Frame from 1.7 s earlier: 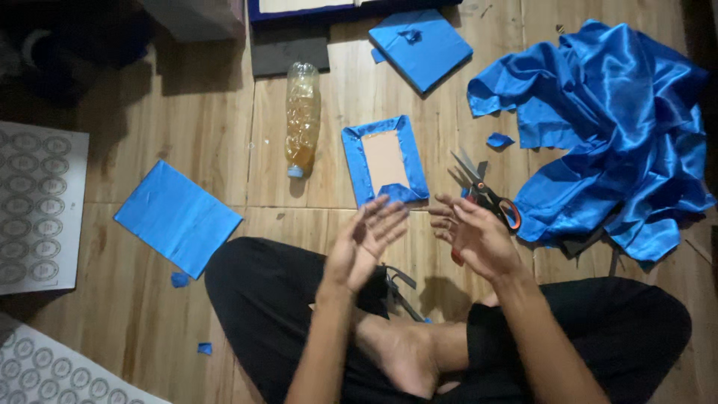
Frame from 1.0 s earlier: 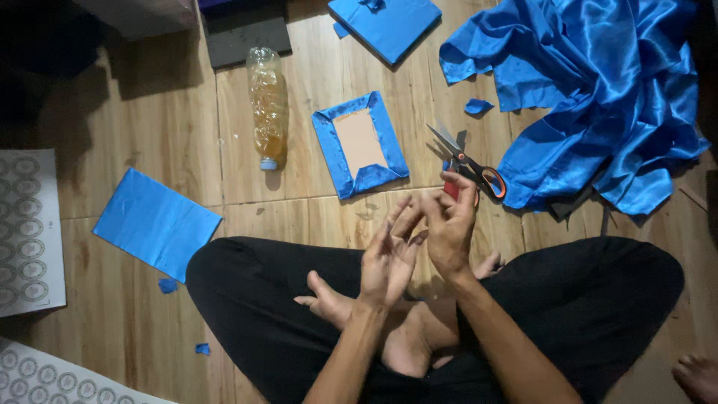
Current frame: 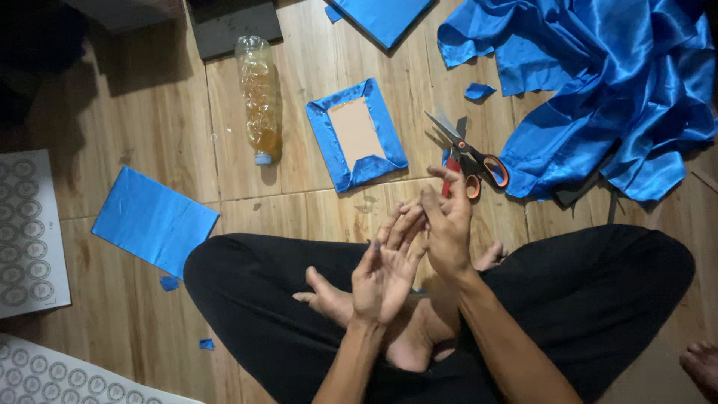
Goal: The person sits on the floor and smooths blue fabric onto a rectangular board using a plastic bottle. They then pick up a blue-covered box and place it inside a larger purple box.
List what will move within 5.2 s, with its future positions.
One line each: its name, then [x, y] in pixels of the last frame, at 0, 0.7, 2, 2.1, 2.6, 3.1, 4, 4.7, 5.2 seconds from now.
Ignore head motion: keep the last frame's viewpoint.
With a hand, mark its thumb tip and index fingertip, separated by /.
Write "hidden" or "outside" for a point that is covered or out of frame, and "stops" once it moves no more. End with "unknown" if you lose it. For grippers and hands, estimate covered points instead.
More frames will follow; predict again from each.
left hand: [378, 247]/[402, 210] [373, 253]/[399, 216] [407, 287]/[394, 229] [401, 289]/[396, 229] [364, 278]/[386, 228] [354, 276]/[382, 228] [356, 287]/[387, 241] [361, 294]/[387, 243] [381, 294]/[386, 242]
right hand: [425, 193]/[431, 176] [439, 200]/[437, 184] [424, 226]/[439, 196] [429, 223]/[438, 196] [424, 243]/[415, 198] [422, 245]/[420, 201] [409, 257]/[419, 218] [418, 258]/[438, 217] [427, 240]/[439, 240]

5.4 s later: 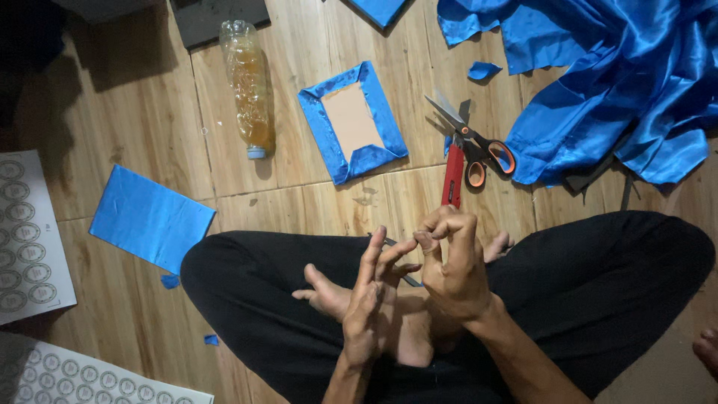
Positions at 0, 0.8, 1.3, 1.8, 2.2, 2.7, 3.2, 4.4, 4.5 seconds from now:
left hand: [371, 296]/[384, 239] [330, 280]/[352, 232] [322, 290]/[351, 237] [324, 287]/[348, 235] [341, 293]/[376, 243] [393, 300]/[412, 250] [363, 291]/[405, 250] [375, 279]/[318, 267] [371, 281]/[330, 274]
right hand: [427, 237]/[441, 242] [430, 241]/[439, 226] [422, 237]/[457, 225] [407, 252]/[435, 222] [438, 237]/[448, 234] [408, 244]/[424, 229] [399, 251]/[418, 222] [376, 290]/[389, 247] [367, 292]/[387, 251]

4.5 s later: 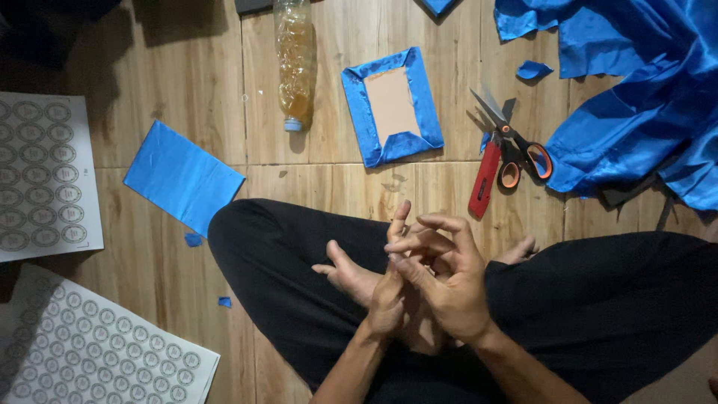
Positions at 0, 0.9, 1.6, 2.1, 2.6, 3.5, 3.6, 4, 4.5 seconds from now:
left hand: [401, 257]/[358, 248] [370, 261]/[421, 211] [417, 257]/[405, 209] [415, 255]/[411, 211] [432, 259]/[423, 248] [335, 227]/[352, 238] [336, 231]/[351, 249] [389, 239]/[386, 240] [347, 233]/[350, 240]
right hand: [396, 268]/[421, 231] [433, 237]/[442, 217] [420, 256]/[447, 237] [430, 246]/[445, 246] [425, 240]/[442, 226] [433, 236]/[413, 220] [434, 243]/[414, 220] [442, 239]/[419, 218] [442, 241]/[420, 216]

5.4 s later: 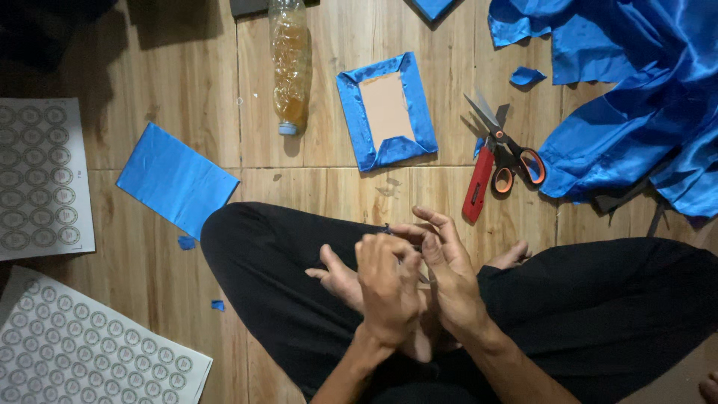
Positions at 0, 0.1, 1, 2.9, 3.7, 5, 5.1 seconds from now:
plastic bottle of amber liquid: [291, 65] [291, 65] [291, 65] [291, 65] [258, 65] [215, 67] [216, 65]
thick blue fabric-covered panel: [432, 6] [432, 6] [432, 6] [432, 6] outside outside outside
left hand: [413, 261]/[413, 264] [395, 250]/[400, 255] [374, 249]/[383, 257] [309, 287]/[304, 274] [282, 107]/[249, 90] [248, 96]/[194, 72] [249, 92]/[194, 71]
right hand: [431, 243]/[417, 220] [429, 243]/[415, 219] [410, 261]/[405, 226] [421, 207]/[418, 191] [390, 17]/outside outside outside

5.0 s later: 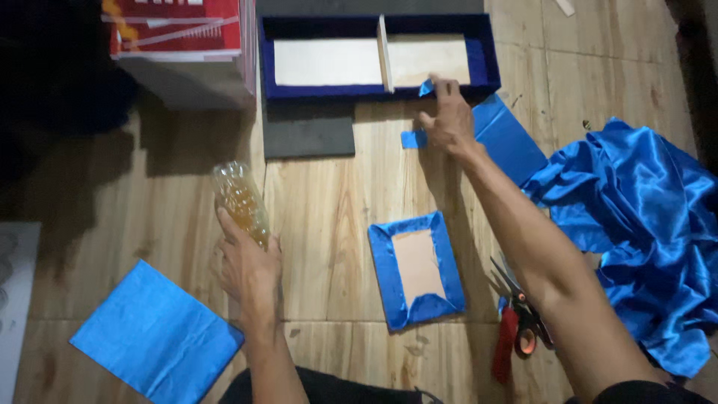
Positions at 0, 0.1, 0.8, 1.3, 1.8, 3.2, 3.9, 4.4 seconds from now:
large blue fabric-covered board: [157, 334] [157, 334] [157, 334] [157, 334] [158, 344] [189, 357] [222, 335] [320, 269]
long purple box with divider: [380, 56] [384, 59] [488, 46] [405, 75] stops
small blue fabric scrap: [426, 88] [429, 86] [533, 87] [436, 182] [553, 332] [576, 325] [609, 341] hidden
left hand: [274, 243]/[219, 217] [276, 240]/[220, 217] [284, 238]/[229, 215] [184, 276]/[144, 279] [194, 366]/[91, 388] [159, 376]/[161, 332] [238, 336]/[246, 323] [286, 255]/[293, 253]
right hand: [418, 118]/[427, 75] [420, 105]/[433, 89] [510, 84]/[536, 80] [447, 182]/[457, 170] [540, 299]/[545, 305] [548, 298]/[543, 289] [578, 286]/[569, 292] [555, 235]/[571, 215]

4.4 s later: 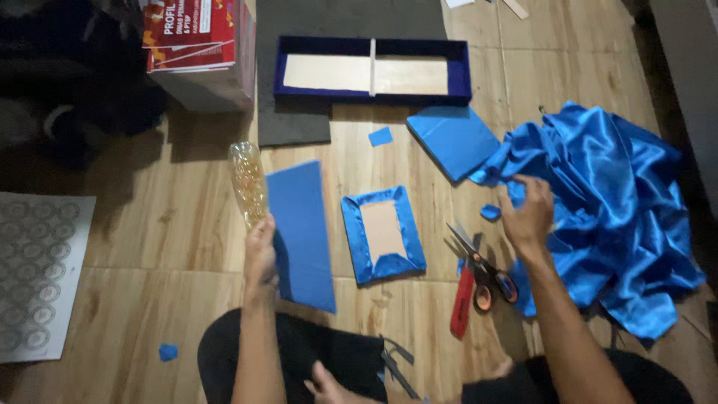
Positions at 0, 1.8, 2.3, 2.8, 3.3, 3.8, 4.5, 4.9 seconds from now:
large blue fabric-covered board: [301, 233] [212, 275] stops
small board with blue fabric edges: [383, 235] [383, 235] [390, 227] [303, 228] stops
long purple box with divider: [372, 71] [445, 190] [449, 185] [424, 203] [395, 214] [384, 222] [388, 218] [389, 213]
black and orange scissors: [482, 267] [482, 267] [482, 267] [482, 267] [492, 255] [514, 236] stops
red utility knife: [462, 300] hidden hidden hidden [463, 274] [522, 251] stops
left hand: [270, 217]/[278, 219] [300, 247]/[300, 249] [391, 245]/[346, 235] [334, 224]/[312, 217] [367, 249]/[361, 241] [354, 256]/[348, 245] [357, 248]/[353, 232] [357, 245]/[353, 225]
right hand: [503, 200]/[514, 181] [452, 272]/[460, 274] [452, 277]/[461, 280] [405, 291]/[414, 287] [445, 277]/[453, 262] [510, 258]/[524, 240] stops

